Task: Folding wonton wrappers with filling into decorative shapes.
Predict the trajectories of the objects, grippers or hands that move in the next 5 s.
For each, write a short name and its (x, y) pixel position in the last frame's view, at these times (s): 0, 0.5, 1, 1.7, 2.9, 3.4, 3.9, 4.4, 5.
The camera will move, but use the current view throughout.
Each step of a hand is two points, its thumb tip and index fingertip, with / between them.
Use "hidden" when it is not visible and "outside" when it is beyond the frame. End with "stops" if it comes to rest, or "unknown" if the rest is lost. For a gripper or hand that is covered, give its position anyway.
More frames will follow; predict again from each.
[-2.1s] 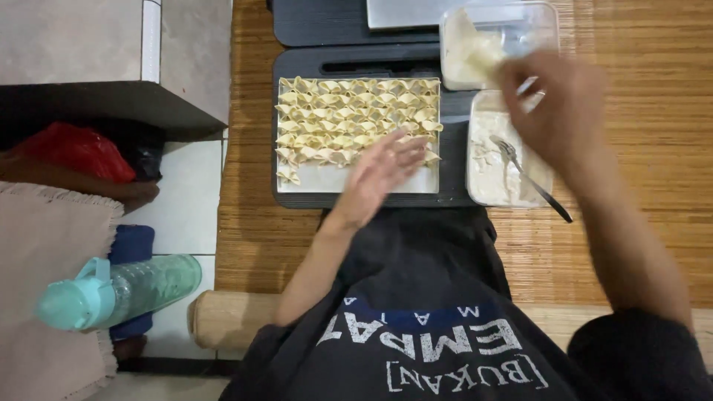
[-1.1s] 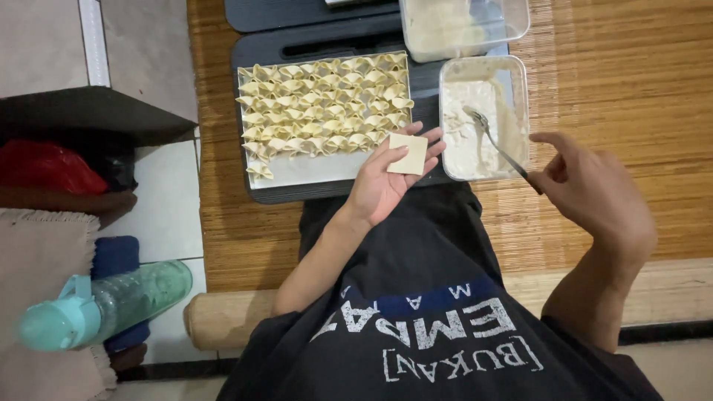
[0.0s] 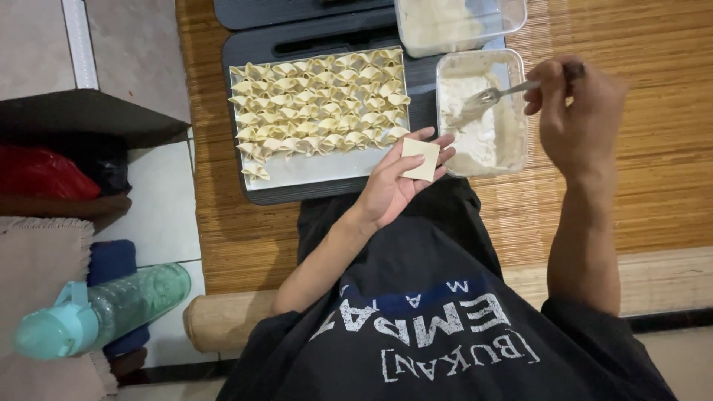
square yellow wonton wrapper: (420, 159) (420, 160) (418, 158) (417, 106) (400, 102) (402, 106) (415, 124) (416, 126) (407, 115)
metal fork: (524, 87) (589, 46) (631, 27) (527, 83) (564, 71) (526, 93) (505, 99) (512, 91) (550, 75)
left hand: (418, 161)/(432, 131) (418, 161)/(431, 132) (412, 152)/(426, 126) (367, 93)/(421, 58) (376, 98)/(401, 69) (374, 102)/(401, 68) (386, 111)/(423, 82) (392, 114)/(428, 95) (381, 109)/(410, 79)
right hand: (542, 62)/(531, 74) outside/(650, 12) outside/(678, 53) (607, 55)/(580, 69) (666, 65)/(638, 57) (598, 85)/(579, 87) (558, 80)/(550, 82) (564, 67)/(554, 69) (614, 51)/(608, 51)

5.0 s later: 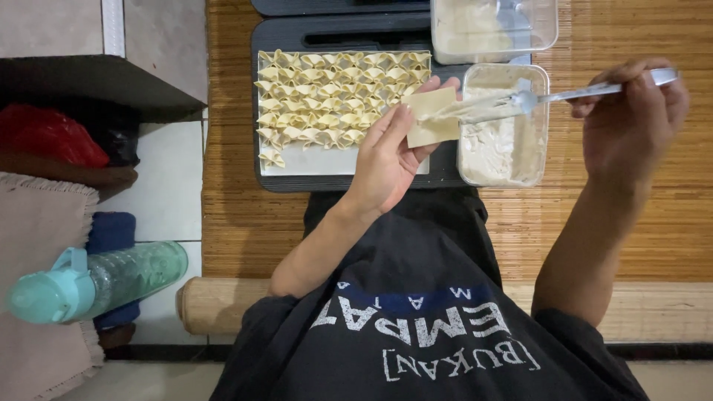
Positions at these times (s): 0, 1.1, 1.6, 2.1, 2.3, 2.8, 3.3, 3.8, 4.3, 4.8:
square yellow wonton wrapper: (431, 117) (434, 116) (432, 107) (434, 108) (434, 108) (414, 114) (415, 123) (415, 122) (417, 122) (423, 122)
metal fork: (570, 95) (557, 96) (590, 85) (596, 87) (589, 100) (606, 106) (549, 107) (548, 101) (542, 106) (578, 94)
left hand: (407, 108)/(438, 82) (410, 104)/(443, 80) (405, 105)/(435, 83) (410, 107)/(433, 80) (408, 105)/(432, 77) (397, 117)/(415, 84) (399, 125)/(416, 96) (399, 127)/(415, 95) (399, 125)/(415, 94) (406, 124)/(422, 92)
right hand: (634, 79)/(628, 78) (617, 73)/(603, 81) (684, 72)/(660, 72) outside/(674, 81) (689, 91)/(658, 90) (654, 84)/(648, 94) (573, 86)/(574, 90) (584, 76)/(577, 80) (588, 84)/(575, 87) (639, 78)/(624, 82)

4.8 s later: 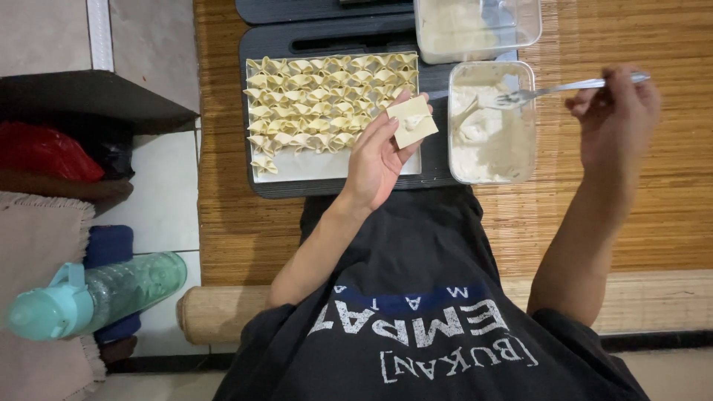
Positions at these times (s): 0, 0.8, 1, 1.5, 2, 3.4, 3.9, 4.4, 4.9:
square yellow wonton wrapper: (412, 121) (423, 115) (422, 114) (421, 115) (416, 107) (432, 105) (436, 105) stops
metal fork: (566, 87) (542, 109) (530, 116) (523, 116) (552, 101) (590, 75) (584, 92) (585, 91) (594, 91)
left hand: (394, 124)/(409, 92) (399, 117)/(419, 80) (400, 117)/(419, 78) (403, 122)/(420, 83) (399, 115)/(415, 75) (422, 123)/(423, 86) (424, 124)/(428, 87) (425, 121)/(430, 91) (425, 124)/(437, 98)
right hand: (625, 68)/(611, 73) (606, 96)/(588, 103) (588, 108)/(582, 110) (578, 111)/(577, 110) (620, 95)/(617, 91) (686, 71)/(674, 67) (689, 85)/(667, 87) (699, 90)/(678, 84) outside/(684, 96)

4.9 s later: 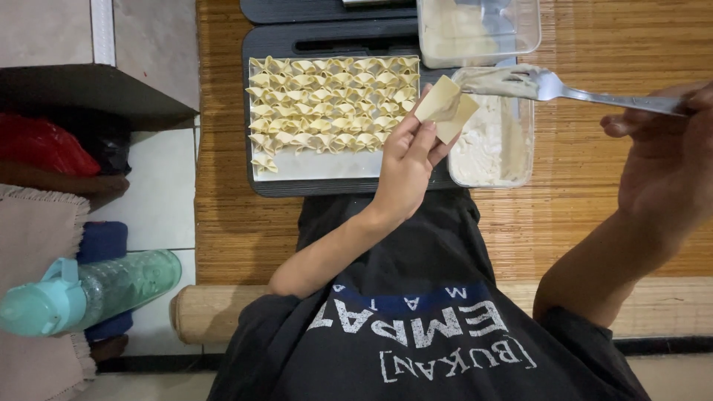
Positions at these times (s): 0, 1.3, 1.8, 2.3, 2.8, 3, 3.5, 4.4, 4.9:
square yellow wonton wrapper: (446, 109) (443, 117) (440, 115) (419, 109) (413, 110) (410, 120) (393, 121) stops
metal fork: (602, 99) (633, 84) (643, 80) (655, 76) (545, 139) (548, 142) (535, 141) stops
left hand: (432, 126)/(444, 101) (434, 145)/(434, 96) (430, 144)/(437, 103) (409, 143)/(414, 91) (413, 148)/(399, 84) (414, 149)/(398, 97) (404, 134)/(382, 106) (399, 124)/(379, 96) (401, 126)/(379, 92)
right hand: outside/(686, 107) outside/(705, 123) unknown

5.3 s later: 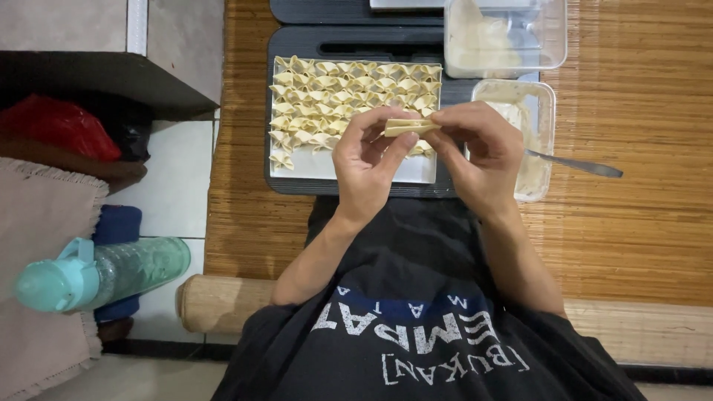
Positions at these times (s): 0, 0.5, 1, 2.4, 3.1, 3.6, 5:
square yellow wonton wrapper: (411, 127) (409, 128) (412, 128) (429, 115) (426, 112) stops
left hand: (419, 134)/(402, 107) (421, 133)/(401, 101) (424, 136)/(400, 96) (438, 140)/(414, 107) (422, 129)/(421, 111) (411, 120)/(414, 101) (437, 154)/(403, 91)
right hand: (428, 130)/(434, 117) (424, 128)/(432, 115) (430, 126)/(440, 114) (441, 112)/(441, 107) (424, 131)/(434, 105) (433, 117)/(441, 99) (447, 129)/(450, 116)

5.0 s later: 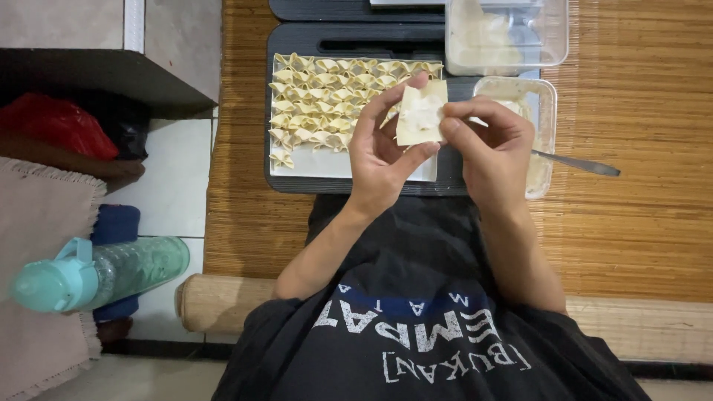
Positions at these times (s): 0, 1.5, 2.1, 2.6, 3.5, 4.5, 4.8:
square yellow wonton wrapper: (422, 113) (417, 125) (418, 121) (416, 120) (422, 123) (425, 130) (425, 130)
left hand: (437, 152)/(403, 89) (433, 132)/(410, 100) (428, 129)/(404, 97) (425, 130)/(401, 86) (431, 134)/(401, 86) (425, 139)/(399, 99) (424, 138)/(397, 97)
right hand: (447, 127)/(450, 114) (437, 126)/(441, 115) (436, 122)/(446, 115) (436, 120)/(446, 114) (440, 125)/(449, 119) (453, 128)/(462, 99) (438, 136)/(450, 130)

